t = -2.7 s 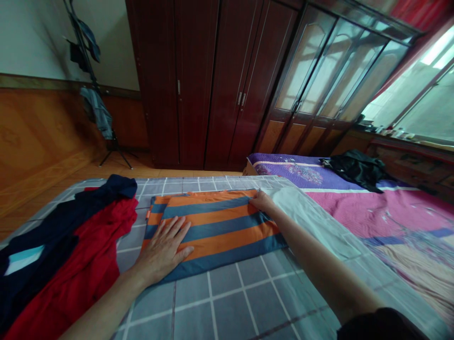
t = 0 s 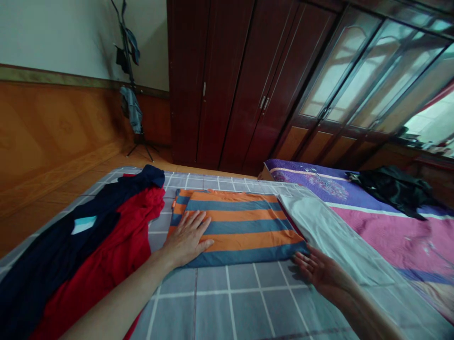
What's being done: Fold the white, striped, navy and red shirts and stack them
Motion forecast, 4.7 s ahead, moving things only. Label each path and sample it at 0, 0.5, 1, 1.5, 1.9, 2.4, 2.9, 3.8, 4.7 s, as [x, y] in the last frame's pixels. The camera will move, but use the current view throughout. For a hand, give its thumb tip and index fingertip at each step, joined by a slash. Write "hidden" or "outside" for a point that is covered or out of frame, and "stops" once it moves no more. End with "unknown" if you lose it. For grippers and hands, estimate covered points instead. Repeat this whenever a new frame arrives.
orange and blue striped shirt: [236, 227] [231, 227] [204, 226] [202, 223] [203, 223] [206, 223] [206, 222] [214, 240] [214, 247]
left hand: [211, 241]/[211, 219] [202, 210]/[203, 204] [176, 196]/[179, 200] unknown
right hand: [301, 248]/[303, 249] [278, 213]/[278, 214] [172, 249]/[170, 250] [195, 250]/[191, 256] [203, 261]/[196, 265] [238, 252]/[234, 239] [246, 252]/[236, 247] [230, 199]/[228, 200] [226, 196]/[223, 194]

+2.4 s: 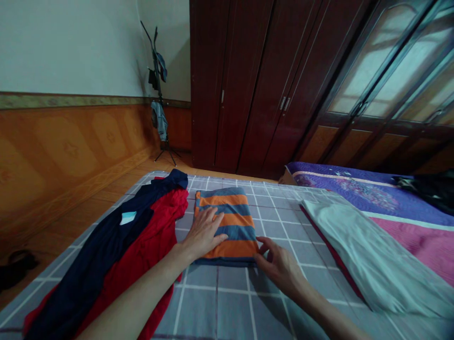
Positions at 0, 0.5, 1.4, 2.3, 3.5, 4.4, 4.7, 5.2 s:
orange and blue striped shirt: [226, 225] [226, 223] [233, 242] [233, 249] [234, 256] stops
left hand: [228, 239]/[227, 221] [233, 256]/[240, 257] [264, 297]/[269, 268] [208, 215]/[207, 216] [239, 249]/[226, 218] [237, 249]/[226, 220] [237, 249]/[224, 220] [216, 227]/[217, 212]
right hand: [258, 257]/[254, 243] [266, 257]/[256, 250] [249, 203]/[247, 205] [245, 200]/[242, 198] [222, 226]/[220, 208] [219, 230]/[217, 212] [223, 227]/[223, 207] [220, 229]/[222, 210]

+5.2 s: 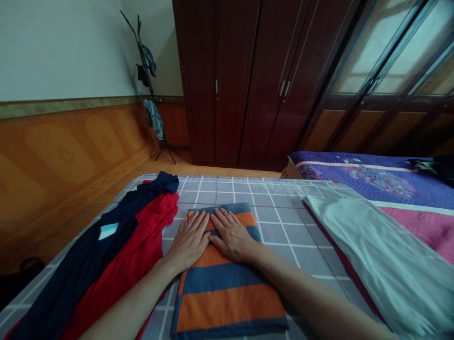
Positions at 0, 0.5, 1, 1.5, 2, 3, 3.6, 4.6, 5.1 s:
left hand: [207, 234]/[209, 216] [221, 245]/[216, 218] [226, 253]/[214, 220] [225, 254]/[214, 220] [226, 254]/[214, 220] [224, 253]/[214, 221] [232, 236]/[226, 213] [236, 246]/[233, 221] [201, 288]/[200, 253]
right hand: [211, 238]/[213, 214] [218, 229]/[220, 210] [221, 225]/[228, 204] [227, 237]/[234, 214] [232, 238]/[238, 215] [232, 238]/[239, 216] [227, 249]/[234, 222] outside/[228, 289] outside/[223, 302]

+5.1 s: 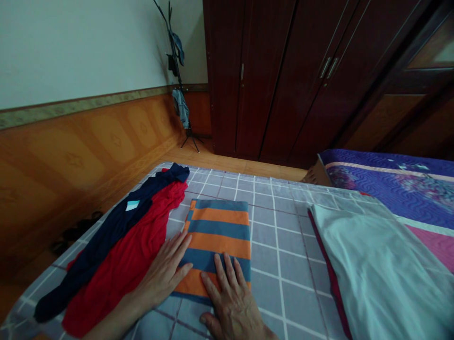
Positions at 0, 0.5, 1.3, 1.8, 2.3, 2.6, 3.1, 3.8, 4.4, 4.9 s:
orange and blue striped shirt: [216, 247] [216, 249] [257, 270] [270, 271] [271, 260] [286, 262] [320, 278] [431, 303] [410, 302] [402, 303]
left hand: [188, 262]/[192, 236] [176, 259]/[172, 240] unknown
right hand: [206, 324]/[200, 276] [249, 282]/[251, 256] [302, 266]/[300, 280] [303, 289]/[292, 283] [292, 294]/[288, 293] [297, 308]/[302, 312] [327, 325]/[318, 319] outside outside outside

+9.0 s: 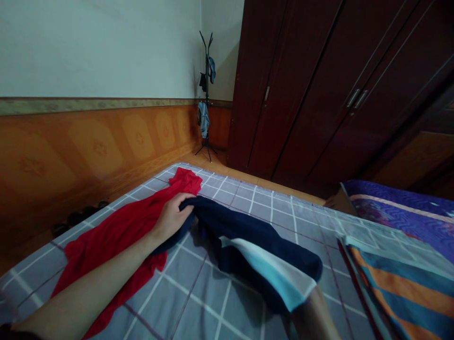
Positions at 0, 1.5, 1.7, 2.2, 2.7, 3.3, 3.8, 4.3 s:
navy shirt with light blue trim: [245, 246] [224, 245] [221, 245] [248, 265] [234, 269] [234, 248] [234, 247] [229, 239]
left hand: [193, 207]/[197, 202] [223, 252]/[226, 220] [221, 263]/[227, 221] [216, 254]/[232, 231] unknown
right hand: [283, 261]/[278, 257] [264, 284]/[264, 256] [268, 284]/[261, 263] [282, 263]/[281, 271] [304, 259]/[306, 263] [293, 267]/[311, 236] [288, 263]/[281, 252] [287, 258]/[282, 270]

